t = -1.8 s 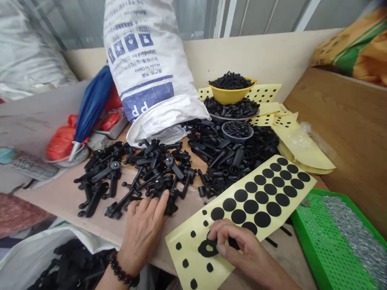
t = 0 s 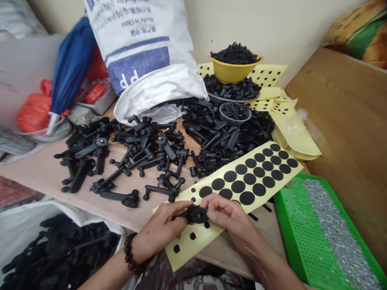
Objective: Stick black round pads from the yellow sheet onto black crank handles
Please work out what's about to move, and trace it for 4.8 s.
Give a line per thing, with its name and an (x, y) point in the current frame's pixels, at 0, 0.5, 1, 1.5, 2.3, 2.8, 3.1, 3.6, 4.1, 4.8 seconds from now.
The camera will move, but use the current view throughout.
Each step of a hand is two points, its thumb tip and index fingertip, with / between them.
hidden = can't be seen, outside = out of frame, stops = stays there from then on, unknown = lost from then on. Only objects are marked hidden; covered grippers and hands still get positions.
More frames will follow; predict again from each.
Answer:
left hand: (189, 221)/(199, 205) (189, 211)/(197, 206) (190, 210)/(200, 209) (189, 211)/(200, 211) (189, 212)/(200, 208) (189, 211)/(198, 207) (189, 212)/(202, 210) (189, 216)/(202, 213) (189, 214)/(203, 212) (197, 217)/(198, 209)

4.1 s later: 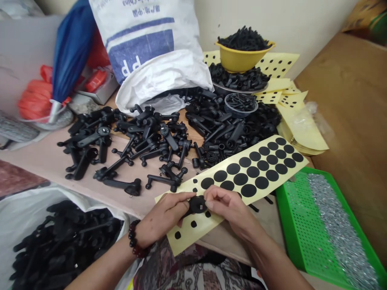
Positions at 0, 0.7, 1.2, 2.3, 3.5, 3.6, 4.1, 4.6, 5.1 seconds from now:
black crank handle: (189, 208) (189, 205) (195, 207) (189, 230) hidden hidden hidden hidden hidden
black crank handle: (123, 186) (123, 186) (123, 186) (123, 186) (123, 186) (123, 186) (123, 186) (123, 186) (148, 201)
black round pad: (198, 205) (198, 204) (201, 205) (188, 212) hidden hidden hidden hidden hidden
left hand: (190, 202)/(204, 201) (197, 205)/(198, 198) (203, 205)/(203, 207) (191, 205)/(192, 202) (199, 236)/(198, 225) (202, 232)/(198, 221) (195, 222)/(201, 210) (148, 213)/(160, 202) (152, 205)/(156, 188)
right hand: (205, 203)/(212, 208) (207, 205)/(211, 211) (210, 207)/(213, 218) (192, 224)/(183, 201) (207, 214)/(203, 211) (207, 215)/(204, 213) (210, 203)/(206, 209) (207, 215)/(208, 225) (215, 211)/(219, 220)

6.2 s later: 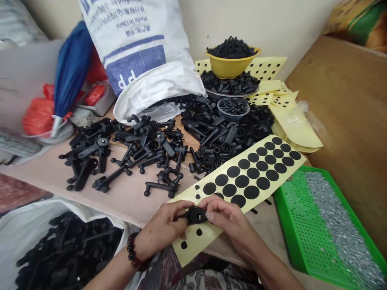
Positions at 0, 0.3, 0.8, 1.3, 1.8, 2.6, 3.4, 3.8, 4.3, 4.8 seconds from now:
black round pad: (218, 197) (218, 197) (218, 197) (218, 197) (218, 197) (218, 197) (202, 211) (204, 213) (200, 223) (201, 216)
left hand: (189, 225)/(200, 209) (188, 225)/(201, 208) (197, 217)/(201, 209) (197, 216)/(196, 217) (194, 216)/(191, 210) (153, 252)/(163, 231) (205, 232)/(204, 214) (202, 228)/(204, 215) (152, 189)/(158, 178) (153, 184)/(154, 180)
right hand: (205, 215)/(211, 221) (205, 215)/(210, 221) (204, 215)/(209, 221) (203, 217)/(208, 225) (210, 203)/(199, 201) (219, 204)/(211, 201) (211, 209)/(205, 212) (209, 211)/(209, 220) (210, 218)/(213, 227) (208, 212)/(213, 219)

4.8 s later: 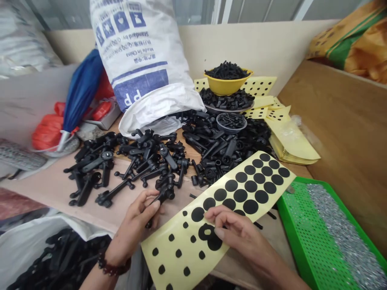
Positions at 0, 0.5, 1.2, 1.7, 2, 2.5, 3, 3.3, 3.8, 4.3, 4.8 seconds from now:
black crank handle: (158, 201) (190, 223) (194, 228) (194, 229) (194, 230) (194, 230) (195, 230) (194, 229) (183, 241) hidden hidden
black round pad: (206, 232) (211, 227) (205, 227) (204, 229) (204, 229) (204, 229) (204, 229) (202, 228) (191, 241) hidden hidden
left hand: (158, 198)/(159, 194) (190, 231)/(197, 214) (190, 238)/(205, 217) (192, 238)/(206, 219) (190, 239)/(205, 219) (193, 236)/(206, 218) (200, 230)/(204, 220) (198, 227)/(202, 218) (189, 239)/(193, 227) (154, 255)/(162, 231) (181, 231)/(198, 227)
right hand: (214, 228)/(220, 236) (221, 224)/(226, 234) (213, 226)/(219, 234) (211, 227)/(217, 235) (211, 227)/(217, 235) (211, 227)/(217, 235) (211, 228)/(213, 237) (221, 219)/(211, 219) (197, 248)/(182, 228) (198, 198)/(195, 200) (216, 168)/(217, 162)

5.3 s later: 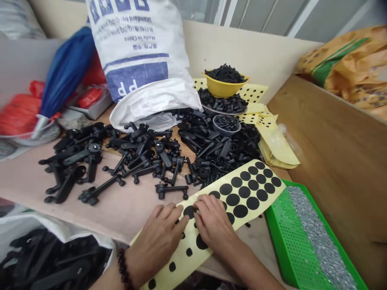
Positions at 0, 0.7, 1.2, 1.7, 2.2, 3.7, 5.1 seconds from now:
black crank handle: (171, 189) (171, 189) (169, 189) (166, 193) (161, 203) (184, 221) (186, 220)
black round pad: (189, 213) (188, 215) (187, 229) (190, 228) (194, 226) (198, 214) (196, 219)
left hand: (176, 227)/(189, 221) (180, 228)/(189, 221) (166, 192)/(163, 187) (160, 198)/(157, 196) (146, 208)/(163, 194) (193, 211)/(196, 206) (198, 218)/(201, 216)
right hand: (198, 212)/(192, 212) (195, 216)/(196, 224) (199, 228)/(200, 234) (203, 228)/(208, 233) (208, 226)/(212, 231) (210, 215)/(214, 222) (206, 217)/(211, 225)

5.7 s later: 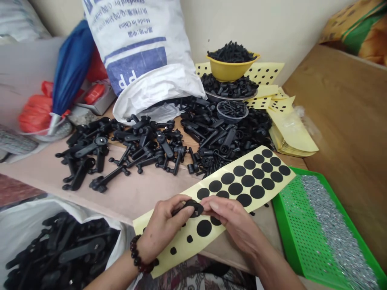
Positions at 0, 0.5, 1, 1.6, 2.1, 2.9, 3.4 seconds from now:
black crank handle: (186, 209) (181, 213) (115, 243) hidden hidden hidden hidden
black crank handle: (178, 161) (178, 161) (178, 161) (178, 161) (178, 161) (173, 154) (176, 170)
black round pad: (194, 208) (187, 213) (125, 236) hidden hidden hidden hidden
left hand: (194, 208)/(196, 206) (190, 213)/(193, 207) (129, 251)/(132, 234) (203, 251)/(203, 239) (204, 252)/(201, 241) (175, 171)/(177, 156) (172, 178)/(180, 163)
right hand: (208, 202)/(201, 210) (194, 205)/(184, 201) (198, 234)/(191, 218) (214, 232)/(205, 230) (210, 232)/(208, 237) unknown

